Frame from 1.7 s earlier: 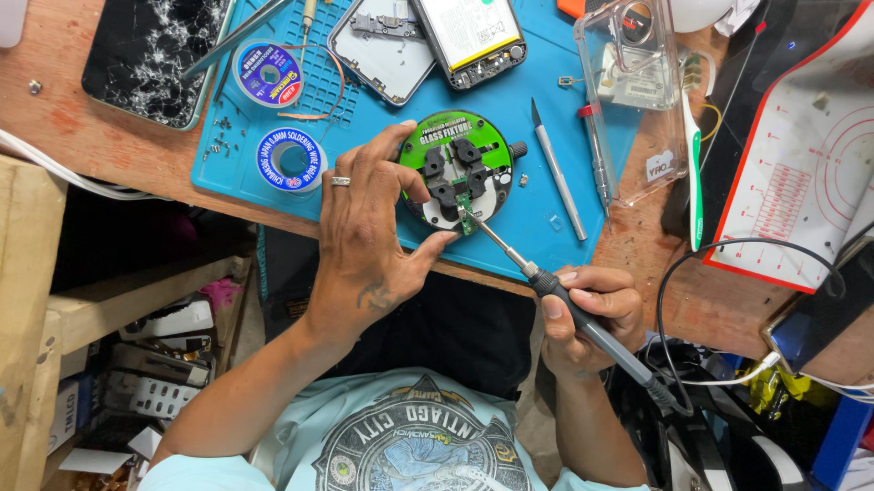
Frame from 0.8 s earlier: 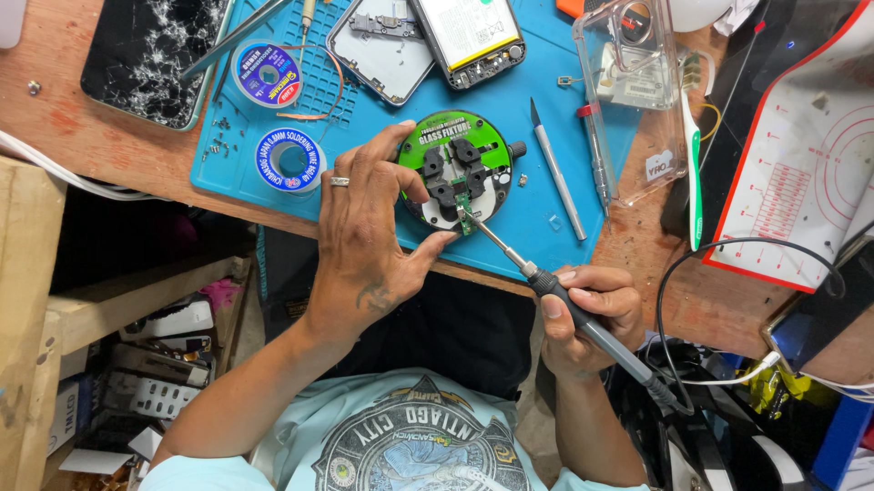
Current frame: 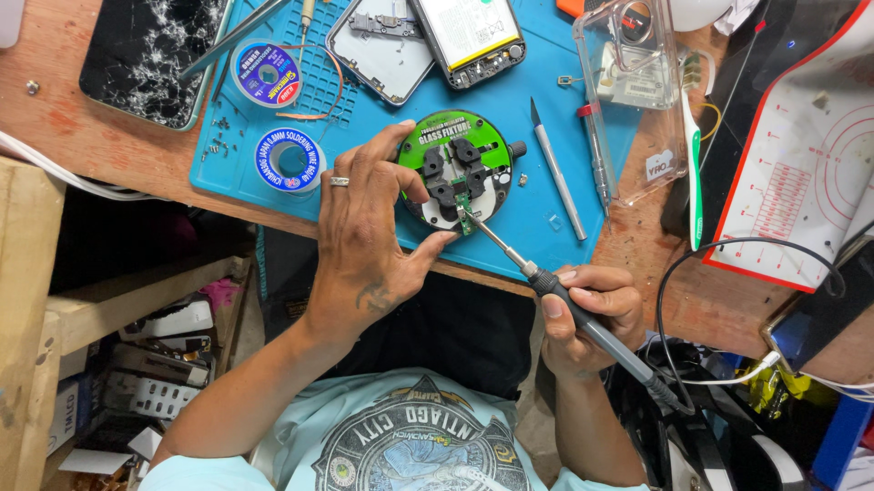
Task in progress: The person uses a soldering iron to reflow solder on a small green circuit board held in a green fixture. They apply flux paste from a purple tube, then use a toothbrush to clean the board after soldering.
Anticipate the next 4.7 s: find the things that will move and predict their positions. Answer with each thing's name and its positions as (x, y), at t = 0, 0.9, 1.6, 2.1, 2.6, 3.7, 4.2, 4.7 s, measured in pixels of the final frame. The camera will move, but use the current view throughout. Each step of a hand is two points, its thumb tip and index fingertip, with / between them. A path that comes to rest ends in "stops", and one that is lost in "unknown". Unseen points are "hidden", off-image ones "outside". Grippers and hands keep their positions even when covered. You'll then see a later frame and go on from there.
grey-handled soldering iron: (571, 308) (573, 310) (759, 418) outside hidden hidden hidden hidden
left hand: (452, 240)/(417, 198) (451, 242)/(415, 198) (442, 244)/(414, 176) (439, 246)/(409, 175) (439, 242)/(411, 165) (437, 233)/(408, 146) (460, 234)/(424, 148) (399, 225)/(391, 192)
right hand: (548, 298)/(581, 298) (552, 298)/(583, 299) (775, 444)/(798, 434) outside outside outside unknown

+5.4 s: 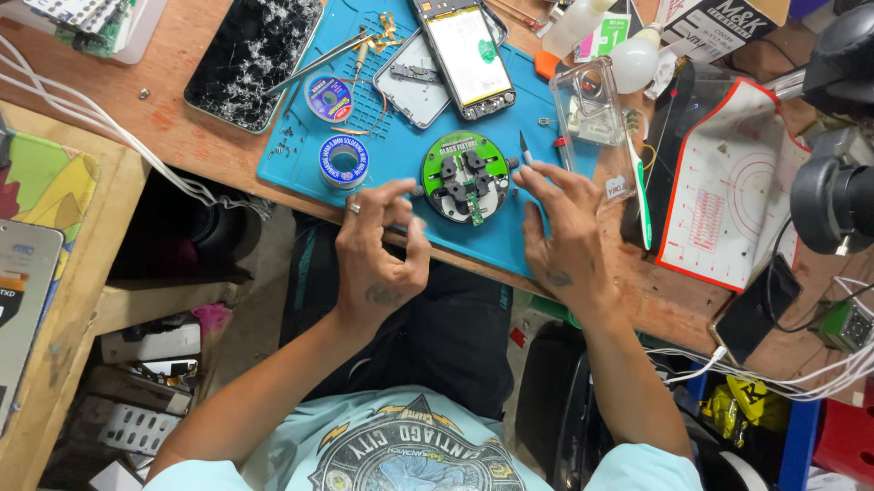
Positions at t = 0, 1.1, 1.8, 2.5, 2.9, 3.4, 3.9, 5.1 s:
small green circuit board: (474, 206) (499, 248) (500, 267) (500, 277) (500, 277) (493, 273) (457, 233) (430, 214)
white and green toothbrush: (638, 177) (638, 177) (638, 177) (638, 177) (638, 177) (638, 177) (638, 177) (668, 182)
left hand: (417, 217)/(411, 175) (483, 238)/(472, 229) (484, 260)/(480, 261) (477, 273)/(474, 269) (477, 274)/(475, 269) (487, 272)/(476, 262) (441, 223)/(436, 229) (405, 213)/(430, 202)
right hand: (528, 205)/(522, 169) (506, 261)/(521, 242) (513, 277)/(528, 258) (511, 285)/(534, 262) (513, 284)/(534, 263) (502, 284)/(519, 253) (519, 243)/(541, 217) (684, 224)/(684, 206)

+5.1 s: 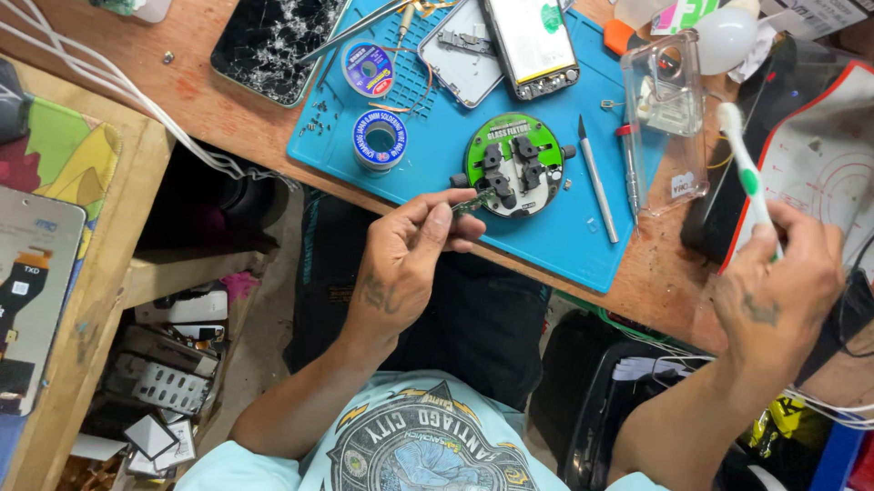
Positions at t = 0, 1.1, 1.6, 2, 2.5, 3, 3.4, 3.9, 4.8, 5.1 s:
small green circuit board: (471, 205) (512, 246) (500, 239) (461, 182) (473, 183) (493, 191) (481, 195) (508, 230) (501, 246) (502, 250)
white and green toothbrush: (750, 184) (581, 200) (558, 208) (547, 243) (498, 250) (509, 255) (484, 283) (596, 205) (599, 206) (603, 214)
left hand: (446, 205)/(473, 193) (482, 254)/(502, 246) (480, 254)/(497, 211) (453, 195)/(466, 144) (466, 202)/(466, 135) (483, 217)/(480, 147) (472, 228)/(474, 160) (493, 246)/(498, 167) (475, 253)/(474, 215) (474, 255)/(479, 217)
right hand: (764, 235)/(767, 214) (552, 241)/(538, 237) (527, 232)/(521, 229) (544, 267)/(531, 257) (497, 278)/(479, 278) (501, 287)/(483, 290) (495, 298)/(479, 303) (576, 233)/(566, 226) (537, 250)/(534, 241) (539, 256)/(535, 246)

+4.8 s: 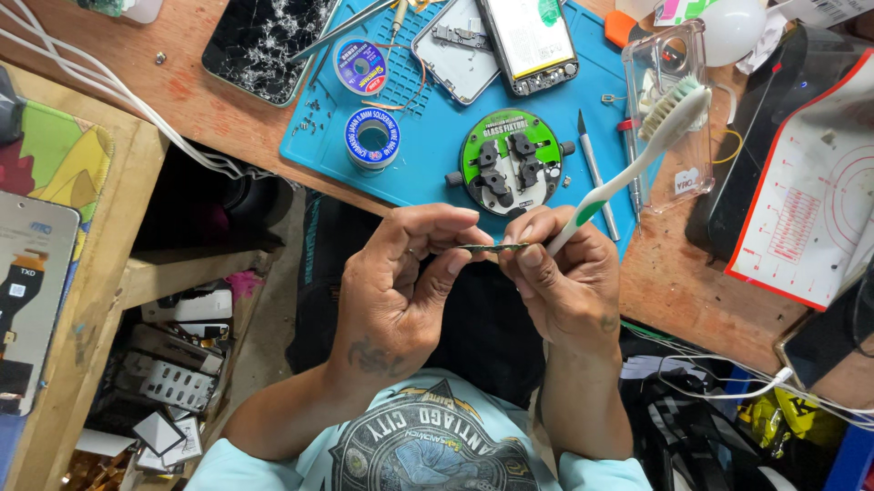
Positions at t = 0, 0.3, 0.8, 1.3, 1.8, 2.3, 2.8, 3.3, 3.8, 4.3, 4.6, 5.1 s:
small green circuit board: (494, 247) (495, 251) (498, 256) (457, 235) (399, 241) (403, 245) (405, 247) (410, 249) (389, 200) (407, 201) stops
white and green toothbrush: (594, 206) (598, 213) (602, 218) (535, 201) (455, 208) (462, 212) (464, 214) (471, 216) (481, 247) (437, 273) (437, 271) (475, 282)
left hand: (468, 255)/(465, 216) (466, 256)/(470, 218) (471, 261)/(476, 222) (438, 216)/(442, 202) (371, 205)/(384, 206) (377, 215)/(390, 211) (379, 220)/(392, 215) (384, 224)/(397, 214) (375, 192)/(394, 162) (388, 202)/(400, 158) (398, 209)/(412, 166) (384, 203)/(409, 176)
right hand: (532, 251)/(529, 241) (533, 256)/(530, 246) (536, 260)/(533, 249) (491, 255)/(483, 252) (435, 262)/(427, 265) (441, 268)/(435, 272) (443, 268)/(437, 276) (446, 268)/(440, 275) (482, 264)/(446, 265) (446, 278)/(422, 311) (452, 281)/(428, 313) (487, 294)/(450, 306)

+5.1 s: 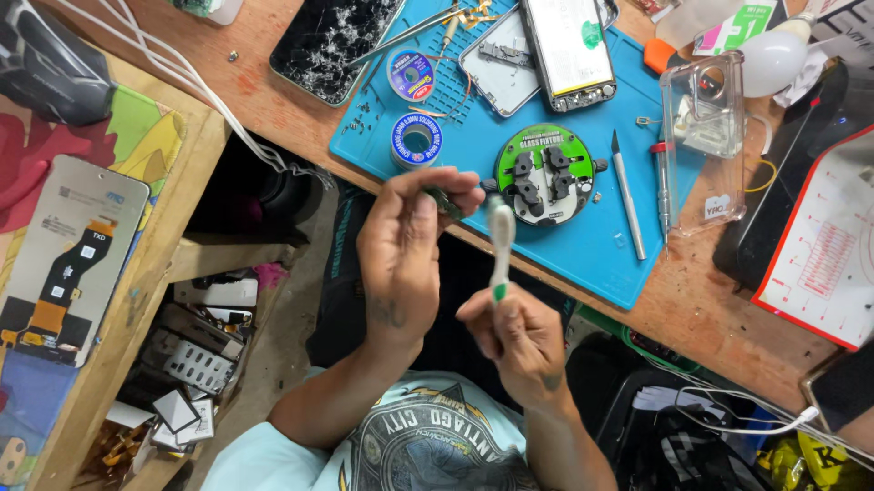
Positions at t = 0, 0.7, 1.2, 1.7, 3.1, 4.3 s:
small green circuit board: (445, 203) (437, 234) (434, 230) (430, 215) (450, 233) (557, 234)
white and green toothbrush: (500, 288) (464, 281) (460, 291) (458, 287) (489, 281) (668, 226)
left hand: (423, 203)/(447, 181) (407, 198)/(468, 166) (406, 195)/(467, 153) (404, 180)/(469, 147) (416, 202)/(476, 161) (560, 200)/(572, 191)
right hand: (511, 300)/(472, 309) (470, 295)/(453, 307) (467, 298)/(452, 313) (467, 297)/(454, 314) (488, 295)/(476, 306) (564, 245)/(560, 235)

